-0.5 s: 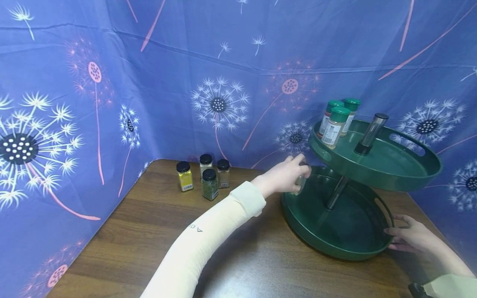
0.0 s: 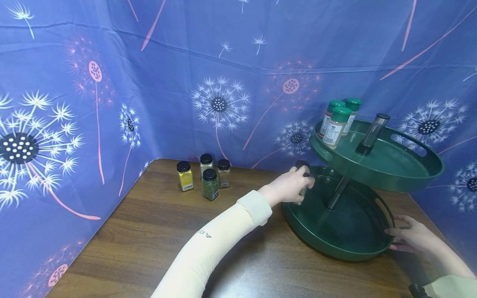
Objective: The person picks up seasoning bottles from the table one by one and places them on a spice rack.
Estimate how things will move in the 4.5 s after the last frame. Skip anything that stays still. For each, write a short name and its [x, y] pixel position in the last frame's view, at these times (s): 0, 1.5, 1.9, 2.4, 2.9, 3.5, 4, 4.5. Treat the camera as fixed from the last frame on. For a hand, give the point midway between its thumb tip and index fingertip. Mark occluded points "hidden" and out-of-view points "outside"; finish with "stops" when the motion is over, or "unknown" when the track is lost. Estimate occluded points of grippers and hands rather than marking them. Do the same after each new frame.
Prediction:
left hand: [313, 194] [310, 197] [311, 196] [314, 194] [312, 191] [307, 189] [293, 186] [275, 182]

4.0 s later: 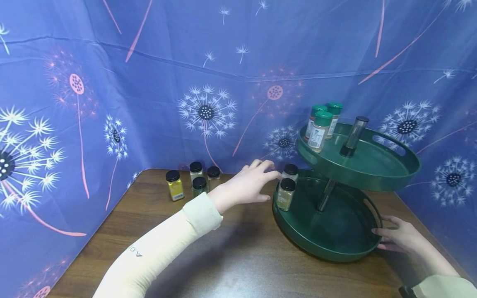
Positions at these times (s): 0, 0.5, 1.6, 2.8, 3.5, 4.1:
left hand: [281, 189] [263, 187] [225, 189] [214, 194] [213, 197] [211, 197]

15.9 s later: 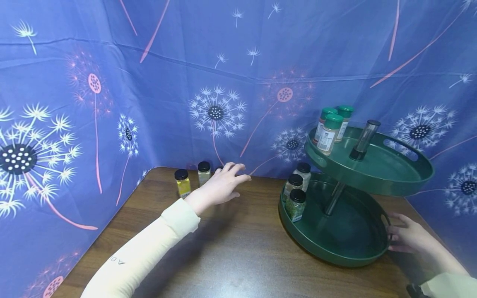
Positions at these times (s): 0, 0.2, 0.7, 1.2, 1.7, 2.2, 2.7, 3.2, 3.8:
black-capped jar of yellow seasoning: [183, 183] [183, 183] [183, 183] [183, 183] [183, 183] [192, 188] [189, 186] stops
left hand: [250, 188] [243, 187] [228, 183] [215, 181] [204, 181] [200, 183] [197, 185] [196, 186] [194, 189]
right hand: [393, 221] [391, 221] [397, 226] [397, 228] [395, 228] [395, 229] [398, 232] stops

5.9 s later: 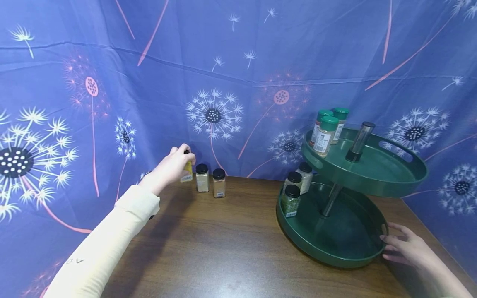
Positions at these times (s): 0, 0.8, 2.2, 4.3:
black-capped jar of yellow seasoning: [186, 167] [205, 168] [233, 180] [287, 199]
left hand: [194, 170] [213, 173] [242, 183] [297, 205]

